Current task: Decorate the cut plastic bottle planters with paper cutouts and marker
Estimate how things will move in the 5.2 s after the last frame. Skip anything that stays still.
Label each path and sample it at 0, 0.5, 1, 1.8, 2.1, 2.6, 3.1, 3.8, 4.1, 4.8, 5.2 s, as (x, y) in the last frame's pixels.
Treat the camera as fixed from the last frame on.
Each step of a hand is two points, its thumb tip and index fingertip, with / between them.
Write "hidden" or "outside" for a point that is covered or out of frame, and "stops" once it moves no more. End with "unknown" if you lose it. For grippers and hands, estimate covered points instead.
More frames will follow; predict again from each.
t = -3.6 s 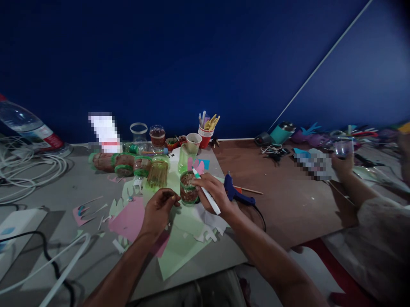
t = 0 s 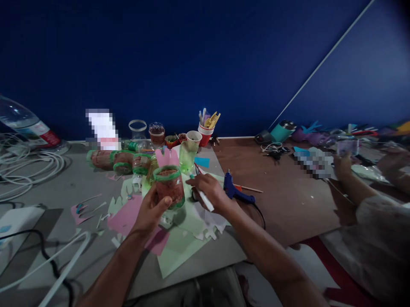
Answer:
white marker with teal tip: (202, 195) (188, 191) (191, 203) (190, 208) stops
blue hot glue gun: (234, 189) (234, 189) (234, 189) (232, 190) (231, 190) (250, 179) (218, 195) (207, 192) (218, 184) (204, 198) (203, 198)
right hand: (196, 189)/(187, 184) (191, 199)/(187, 198) (195, 196)/(184, 189) unknown

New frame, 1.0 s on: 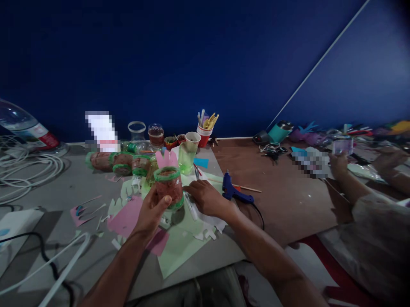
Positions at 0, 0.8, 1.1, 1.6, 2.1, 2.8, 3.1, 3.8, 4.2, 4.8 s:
blue hot glue gun: (233, 189) (231, 190) (230, 190) (248, 179) (217, 195) (206, 193) (217, 185) (203, 198) stops

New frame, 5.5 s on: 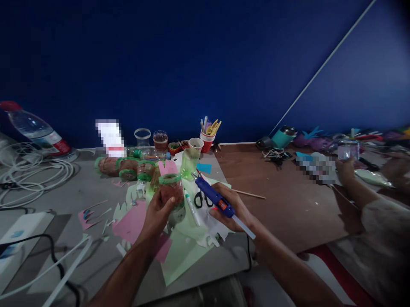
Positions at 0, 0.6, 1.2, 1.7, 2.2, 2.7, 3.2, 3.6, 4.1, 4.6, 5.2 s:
brown bottle planter with green rims and pink paper cutout: (171, 191) (170, 191) (167, 190) (167, 192) (176, 195) (179, 198) stops
blue hot glue gun: (214, 197) (226, 202) (217, 215) stops
left hand: (175, 195)/(173, 189) (175, 196)/(172, 188) (174, 195)/(169, 188) (173, 196)/(169, 188) (182, 200)/(177, 194) (186, 204)/(181, 201) (186, 204)/(181, 202) (187, 206)/(181, 204) (187, 205)/(185, 198) (186, 204)/(183, 196) (180, 203)/(182, 193)
right hand: (211, 211)/(210, 201) (237, 210)/(229, 197) (201, 208)/(194, 207) (182, 215)/(182, 217) (197, 194)/(193, 198) (189, 193)/(189, 196) (187, 196)/(187, 199) (189, 195)/(188, 195) (191, 191)/(181, 177) (203, 176)/(211, 173) (204, 187)/(209, 190)

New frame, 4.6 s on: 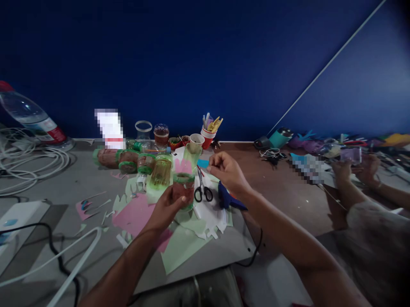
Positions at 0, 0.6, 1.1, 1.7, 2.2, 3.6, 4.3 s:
brown bottle planter with green rims and pink paper cutout: (183, 191) (182, 190) (183, 191) (181, 189) (183, 189) (179, 187) (172, 182)
left hand: (189, 196)/(185, 189) (183, 195)/(184, 186) (183, 194)/(184, 188) (182, 193)/(184, 185) (185, 197)/(185, 187) (179, 193)/(181, 183) (171, 187)/(172, 179)
right hand: (206, 170)/(215, 167) (208, 180)/(211, 184) (203, 178)/(196, 186) (203, 182)/(193, 176) (182, 183)/(190, 162) (206, 190)/(212, 195) (204, 188)/(198, 189)

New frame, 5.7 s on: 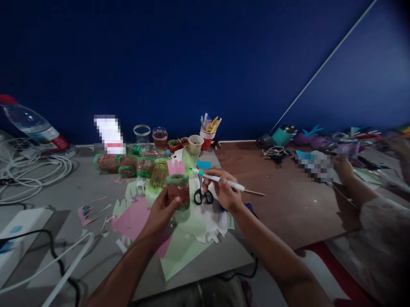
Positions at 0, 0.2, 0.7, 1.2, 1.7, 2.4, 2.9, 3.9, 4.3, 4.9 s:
white marker with teal tip: (220, 181) (220, 186) (215, 200) (214, 201) (218, 201) (210, 203) (212, 205) (213, 204) (214, 204) (208, 205)
right hand: (222, 178)/(203, 173) (210, 184)/(199, 185) (203, 197)/(197, 196) (202, 196)/(197, 196) (204, 195)/(199, 195) (198, 200)/(191, 197) (200, 204)/(193, 199) (201, 201)/(194, 198) (201, 202)/(195, 198) (197, 204)/(192, 200)

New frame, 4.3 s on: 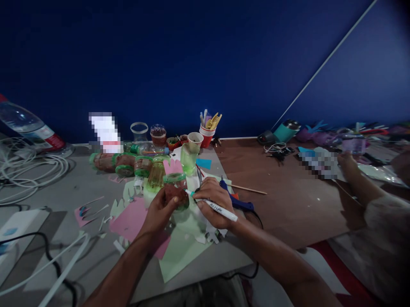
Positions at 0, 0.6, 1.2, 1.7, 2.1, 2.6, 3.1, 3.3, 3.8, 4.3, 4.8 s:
brown bottle planter with green rims and pink paper cutout: (176, 192) (176, 192) (175, 191) (176, 191) (176, 191) (174, 190) (168, 187) (169, 188) (166, 187) (156, 186) (162, 188)
white marker with teal tip: (213, 206) (207, 206) (212, 204) (213, 206) (209, 206) (215, 197) (213, 190) (205, 198) (198, 195) (183, 212) (166, 218)
left hand: (179, 195)/(179, 190) (179, 195)/(180, 189) (175, 194)/(177, 187) (176, 195)/(180, 189) (177, 195)/(180, 190) (174, 195)/(177, 186) (166, 191)/(170, 182) (166, 192)/(169, 183) (161, 190)/(166, 181) (151, 191)/(158, 183) (158, 192)/(163, 185)
right hand: (200, 204)/(194, 200) (196, 205)/(191, 201) (200, 200)/(195, 201) (200, 204)/(195, 200) (197, 206)/(189, 204) (200, 197)/(197, 198) (201, 189)/(196, 178) (194, 194)/(187, 186) (202, 191)/(189, 181) (189, 196)/(179, 190) (200, 176)/(207, 179)

